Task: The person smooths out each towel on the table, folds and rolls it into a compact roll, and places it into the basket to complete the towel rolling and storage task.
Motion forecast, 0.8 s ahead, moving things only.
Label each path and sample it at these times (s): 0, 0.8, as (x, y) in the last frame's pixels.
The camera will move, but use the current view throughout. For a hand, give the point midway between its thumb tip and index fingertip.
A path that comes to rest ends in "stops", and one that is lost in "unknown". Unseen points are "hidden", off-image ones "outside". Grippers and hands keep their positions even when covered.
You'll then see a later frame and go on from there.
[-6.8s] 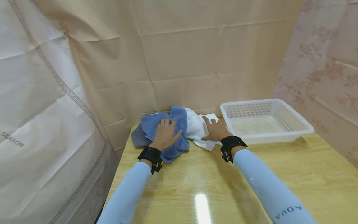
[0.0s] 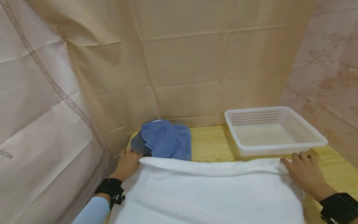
white towel: (213, 192) (202, 180)
left hand: (142, 161) (114, 148)
right hand: (286, 167) (302, 124)

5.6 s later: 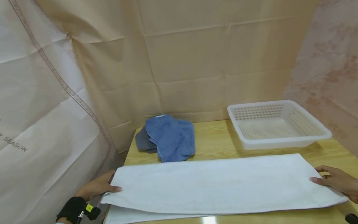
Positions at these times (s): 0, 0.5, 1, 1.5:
left hand: (121, 182) (121, 195) (122, 184) unknown

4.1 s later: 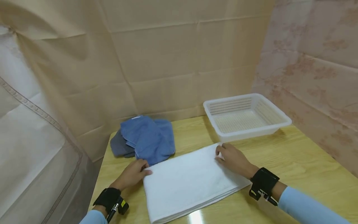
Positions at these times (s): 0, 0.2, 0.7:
right hand: (217, 157) (211, 167) unknown

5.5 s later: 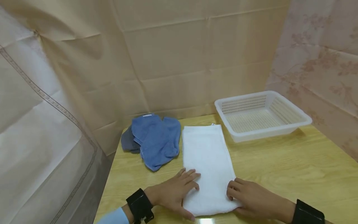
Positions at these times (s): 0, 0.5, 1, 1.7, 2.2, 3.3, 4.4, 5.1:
white towel: (208, 168) (207, 168) (207, 165) (207, 164) (206, 163) (204, 161) stops
left hand: (196, 203) (193, 211) (193, 200) (190, 202) (190, 196) (192, 192) (194, 187) (192, 181)
right hand: (233, 204) (232, 201) (231, 193) (232, 195) (232, 188) (230, 181) (227, 186) (226, 176)

